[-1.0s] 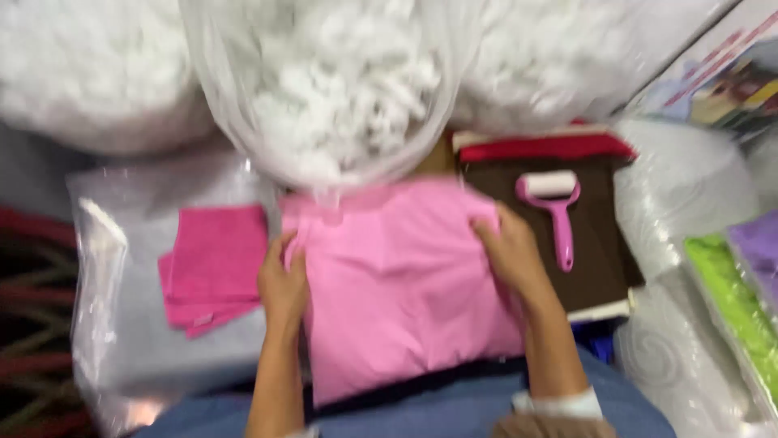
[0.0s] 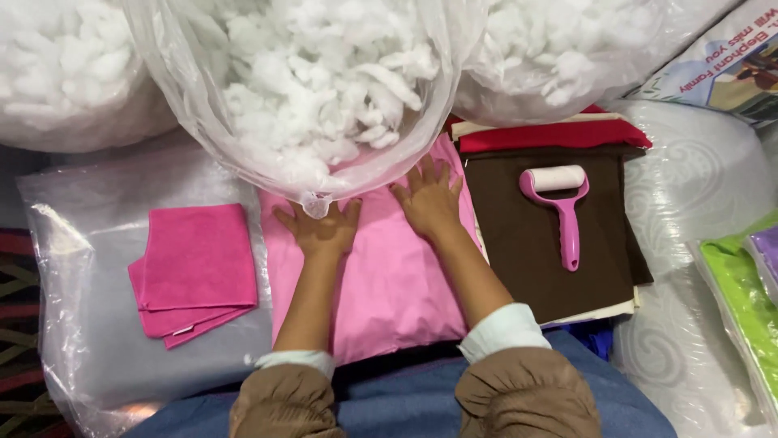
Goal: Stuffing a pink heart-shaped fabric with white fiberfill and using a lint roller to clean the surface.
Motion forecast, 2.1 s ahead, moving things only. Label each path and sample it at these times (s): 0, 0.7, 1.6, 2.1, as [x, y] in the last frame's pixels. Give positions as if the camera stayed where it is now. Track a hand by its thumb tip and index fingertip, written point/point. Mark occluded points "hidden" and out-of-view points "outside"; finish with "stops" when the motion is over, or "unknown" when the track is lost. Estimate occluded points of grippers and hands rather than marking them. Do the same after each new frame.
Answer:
pink lint roller: [560, 204] [560, 204] [566, 189] [421, 262]
left hand: [358, 202]/[325, 177] [371, 275]/[345, 242] [541, 239]/[560, 201] [362, 277]/[346, 235]
right hand: [392, 184]/[407, 159] [416, 287]/[408, 254] [563, 221]/[570, 217] [449, 270]/[450, 243]

